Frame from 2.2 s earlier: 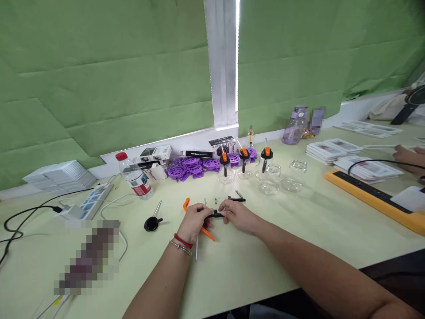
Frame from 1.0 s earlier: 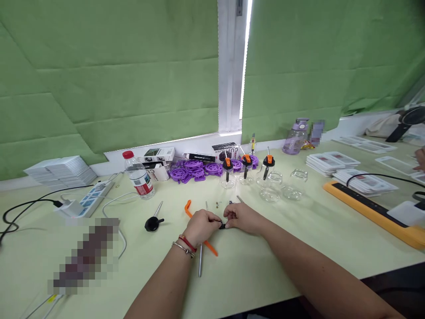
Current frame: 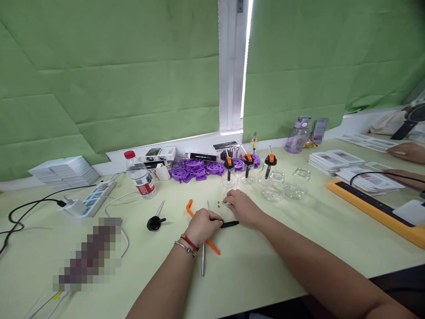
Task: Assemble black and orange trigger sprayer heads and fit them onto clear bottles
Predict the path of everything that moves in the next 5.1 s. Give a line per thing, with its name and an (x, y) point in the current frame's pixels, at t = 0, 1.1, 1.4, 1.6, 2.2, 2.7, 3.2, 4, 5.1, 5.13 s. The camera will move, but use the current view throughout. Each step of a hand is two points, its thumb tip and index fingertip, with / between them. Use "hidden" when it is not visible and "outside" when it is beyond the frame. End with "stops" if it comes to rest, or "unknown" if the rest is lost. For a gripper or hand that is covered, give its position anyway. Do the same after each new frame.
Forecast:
black sprayer cap with metal nozzle: (209, 228) (201, 226) stops
black pump tube: (229, 223) (241, 213) (242, 214) (242, 214) (244, 212) (239, 210) stops
small metal spring: hidden hidden hidden (231, 213) (231, 213) (229, 214) (226, 214) (231, 190) (239, 186) (238, 187)
left hand: (222, 223)/(224, 224) (223, 216)/(224, 221) (227, 222)/(231, 228) (228, 224)/(233, 227) (221, 224)/(226, 230) (218, 224)/(223, 232) (221, 223)/(226, 228) (219, 219)/(222, 225) stops
right hand: (230, 206)/(224, 205) (247, 215)/(243, 215) (248, 216)/(244, 216) (247, 215)/(244, 215) (249, 213)/(246, 213) (242, 213)/(238, 212) (229, 217)/(227, 219) (234, 195)/(228, 191) (241, 191)/(237, 187) (241, 192)/(236, 187)

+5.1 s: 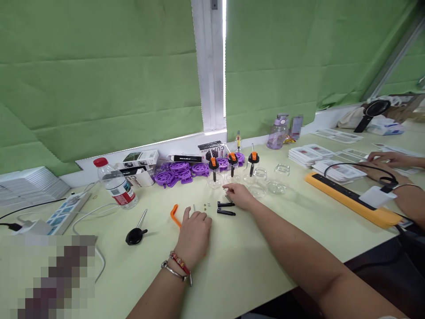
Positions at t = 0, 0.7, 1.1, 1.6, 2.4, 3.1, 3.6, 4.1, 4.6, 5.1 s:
black sprayer cap with metal nozzle: (184, 235) (184, 235) (184, 235) (184, 235) (188, 235) (194, 234) (201, 260) (169, 218) (193, 198) (201, 194)
orange trigger lever: hidden hidden hidden (198, 250) (193, 256) (189, 254) (180, 286) (166, 244) (169, 238) (172, 222)
small metal spring: (224, 188) (223, 192) (221, 197) stops
left hand: (205, 225)/(209, 231) (204, 224)/(209, 230) (204, 224)/(209, 228) (191, 211)/(194, 218) (192, 242)/(185, 248) (202, 243)/(203, 235) (204, 276)/(210, 267) (175, 224)/(175, 217) (177, 227)/(178, 219) (173, 220)/(170, 221)
right hand: (228, 193)/(223, 188) (227, 193)/(221, 191) (224, 192)/(218, 194) (227, 193)/(219, 194) (204, 237)/(207, 245) (199, 232)/(208, 231) (195, 235)/(207, 236) (192, 220)/(194, 227) (197, 200)/(203, 207) (205, 198)/(209, 202)

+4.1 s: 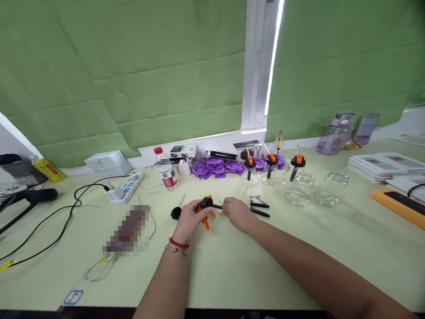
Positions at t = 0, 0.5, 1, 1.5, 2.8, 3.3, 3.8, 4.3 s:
black sprayer cap with metal nozzle: (207, 203) (230, 188) (239, 187) (234, 192) (159, 204) (167, 212) stops
orange trigger lever: (206, 222) (208, 218) (209, 207) (207, 204) (213, 206) stops
black and orange sprayer head: (250, 162) (250, 162) (250, 162) (250, 162) (250, 162) (250, 161) (251, 158) (211, 220)
clear bottle: (249, 179) (249, 179) (249, 179) (249, 179) (249, 179) (249, 179) (252, 176) (219, 256)
left hand: (212, 209)/(211, 203) (213, 212)/(212, 206) (207, 206)/(204, 206) (205, 206)/(203, 207) (162, 203)/(162, 198) (168, 204)/(168, 204) (175, 196)/(171, 188) (217, 209)/(221, 208)
right hand: (224, 210)/(225, 216) (234, 192)/(238, 199) (242, 192)/(244, 196) (238, 197)/(239, 201) (267, 176)/(269, 169) (246, 168)/(251, 153) (248, 166)/(253, 151) (242, 192)/(242, 203)

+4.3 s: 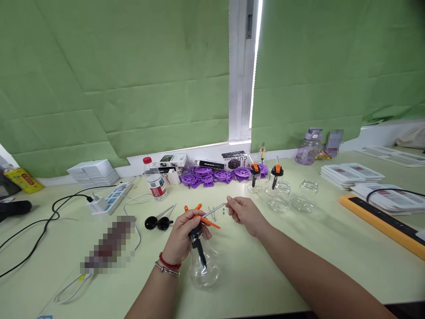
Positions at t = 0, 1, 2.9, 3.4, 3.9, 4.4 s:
clear bottle: (204, 266) (201, 265) (217, 238) (226, 233) (233, 242) (227, 235)
left hand: (201, 217)/(206, 216) (198, 215)/(202, 218) (194, 212)/(196, 220) (199, 217)/(201, 227) (204, 221)/(204, 230) (200, 218)/(201, 229)
right hand: (225, 200)/(226, 211) (219, 208)/(220, 210) (221, 222)/(220, 228) (233, 248)/(228, 217) (236, 229)/(227, 222) (234, 245)/(229, 221)

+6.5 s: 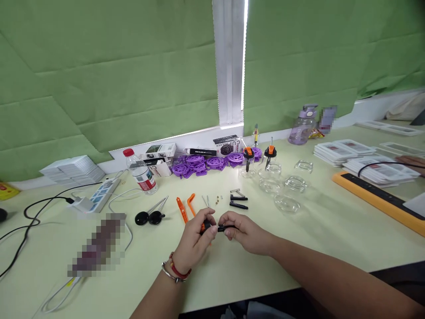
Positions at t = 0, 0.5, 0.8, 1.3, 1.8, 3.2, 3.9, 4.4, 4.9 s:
black and orange sprayer head: (207, 227) (213, 224) (212, 223) (215, 230) (210, 234) (212, 224) stops
left hand: (215, 228)/(217, 215) (222, 217)/(218, 222) (226, 221)/(219, 220) (217, 216)/(221, 219) (209, 209)/(220, 225) (206, 211)/(220, 215) (209, 212)/(222, 215) (208, 212)/(218, 216) (208, 213)/(217, 216)
right hand: (226, 231)/(222, 228) (225, 229)/(223, 222) (224, 228)/(222, 221) (226, 229)/(222, 221) (227, 231)/(221, 224) (227, 224)/(222, 217) (223, 224)/(224, 215) stops

